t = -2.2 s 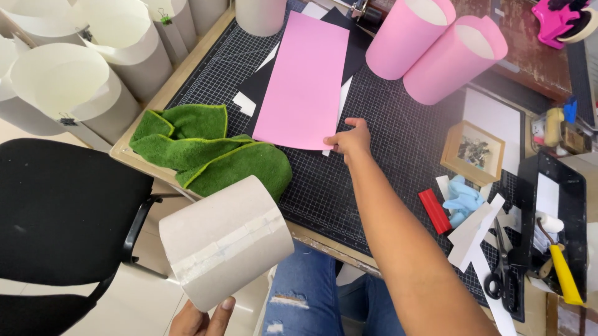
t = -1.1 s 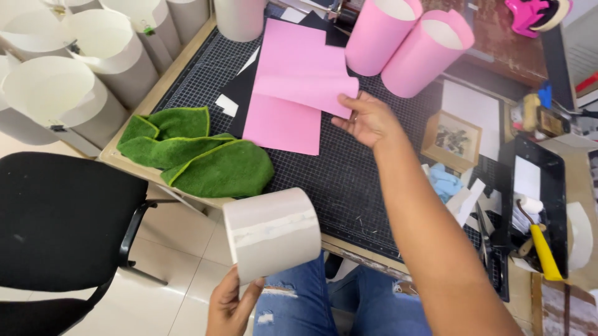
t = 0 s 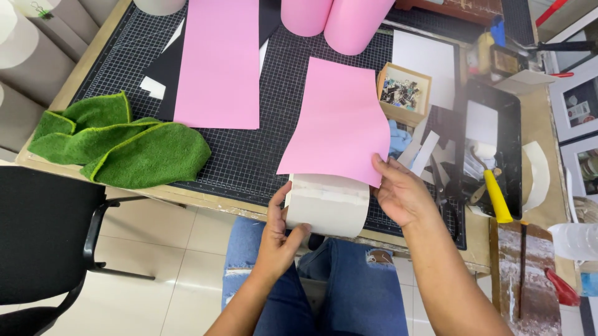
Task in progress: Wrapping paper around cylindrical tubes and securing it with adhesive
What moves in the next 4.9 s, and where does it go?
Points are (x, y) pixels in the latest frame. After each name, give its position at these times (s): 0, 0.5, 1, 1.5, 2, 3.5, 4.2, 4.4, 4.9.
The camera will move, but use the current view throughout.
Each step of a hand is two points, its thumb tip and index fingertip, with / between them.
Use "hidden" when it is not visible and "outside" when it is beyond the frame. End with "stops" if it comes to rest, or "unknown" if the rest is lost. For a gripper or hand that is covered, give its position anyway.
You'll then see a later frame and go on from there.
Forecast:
pink paper sheet: (337, 123) (335, 127) (327, 128) stops
left hand: (305, 226)/(290, 185) (260, 191)/(280, 178) (280, 174)/(283, 178) (283, 176)/(282, 180) (280, 178)/(280, 181) (281, 178)/(281, 182) (279, 178)/(278, 182) (278, 179)/(277, 183) (290, 180)/(282, 187)
right hand: (374, 159)/(371, 151) (373, 164)/(369, 156) (367, 164)/(364, 155) (366, 163)/(367, 170) (364, 163)/(367, 176) (366, 166)/(370, 176) stops

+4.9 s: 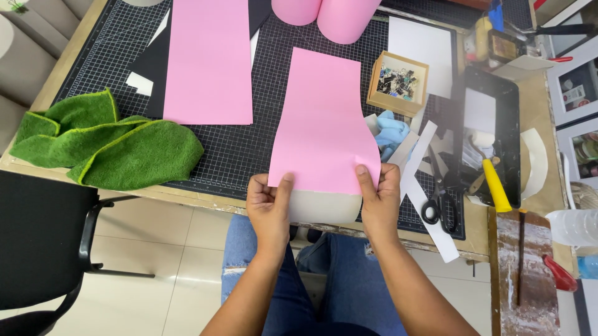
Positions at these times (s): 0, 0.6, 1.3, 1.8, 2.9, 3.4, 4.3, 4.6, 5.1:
left hand: (286, 177)/(279, 184) (282, 178)/(276, 186) (282, 177)/(277, 188) (281, 178)/(277, 187) (270, 178)/(274, 191) (268, 177)/(271, 190) (276, 179)/(275, 194) (276, 179)/(274, 193) (270, 182)/(265, 186)
right hand: (364, 165)/(371, 173) (364, 166)/(371, 172) (364, 168)/(369, 175) (369, 177)/(369, 190) (368, 176)/(367, 196) stops

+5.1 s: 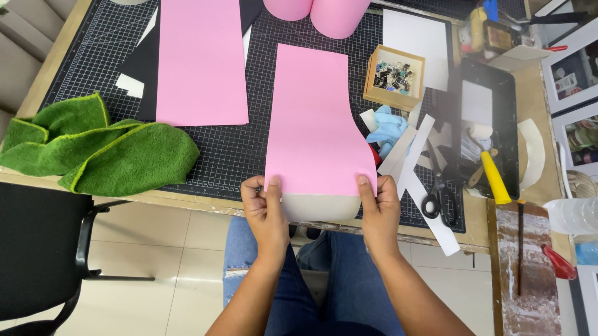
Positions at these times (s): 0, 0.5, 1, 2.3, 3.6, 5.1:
pink paper sheet: (315, 122) (314, 123) (311, 124) (309, 131) (312, 113) (327, 117)
light blue cloth: (387, 128) (387, 128) (387, 128) (387, 128) (351, 165) (350, 176)
left hand: (268, 182)/(263, 187) (271, 181)/(267, 188) (271, 185)/(280, 174) (317, 200)/(299, 179) (345, 196)/(337, 179) (343, 205)/(346, 200)
right hand: (366, 178)/(368, 194) (365, 177)/(368, 193) (348, 187)/(327, 187) (385, 178)/(365, 176) (329, 178)/(342, 173) (334, 200)/(333, 169)

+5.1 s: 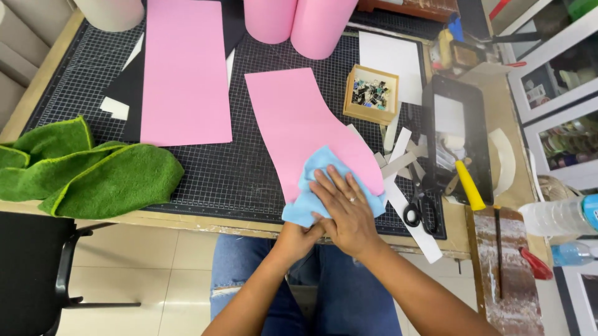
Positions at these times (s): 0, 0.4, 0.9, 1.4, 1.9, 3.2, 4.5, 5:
grey cardboard tube: hidden (328, 223) hidden hidden hidden hidden (318, 204) hidden
pink paper sheet: (304, 133) (297, 140) (312, 186) (293, 146) (296, 157) (297, 141) (276, 144) (277, 136)
light blue cloth: (327, 189) (321, 173) (321, 175) (318, 185) (321, 175) (305, 188) (329, 143) (309, 166)
left hand: (324, 217)/(327, 211) (337, 223)/(328, 208) (338, 234)/(332, 231) (320, 228)/(317, 221) (312, 229)/(310, 219) (321, 223)/(318, 207) (323, 211)/(326, 199) (325, 210)/(325, 203)
right hand: (313, 212)/(310, 182) (303, 179)/(307, 162) (288, 172)/(308, 174) (302, 209)/(301, 176) (310, 182)/(316, 169) (286, 212)/(289, 177) (329, 161)/(333, 135) (301, 188)/(303, 150)

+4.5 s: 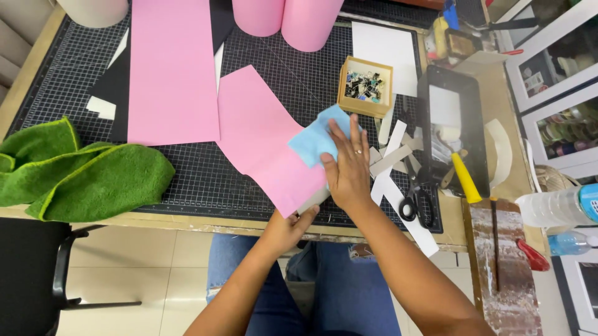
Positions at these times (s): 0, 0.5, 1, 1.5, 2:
pink paper sheet: (267, 140) (268, 132) (280, 128) (283, 152) (315, 176)
light blue cloth: (322, 137) (303, 161) (288, 181) (321, 151) (326, 151)
left hand: (318, 207)/(321, 195) (320, 206)/(320, 198) (328, 214)/(322, 195) (321, 222)/(320, 205) (318, 238)/(320, 228)
right hand: (322, 156)/(326, 130) (295, 184)/(296, 146) (277, 205)/(275, 172) (320, 157)/(328, 146) (319, 145)/(339, 158)

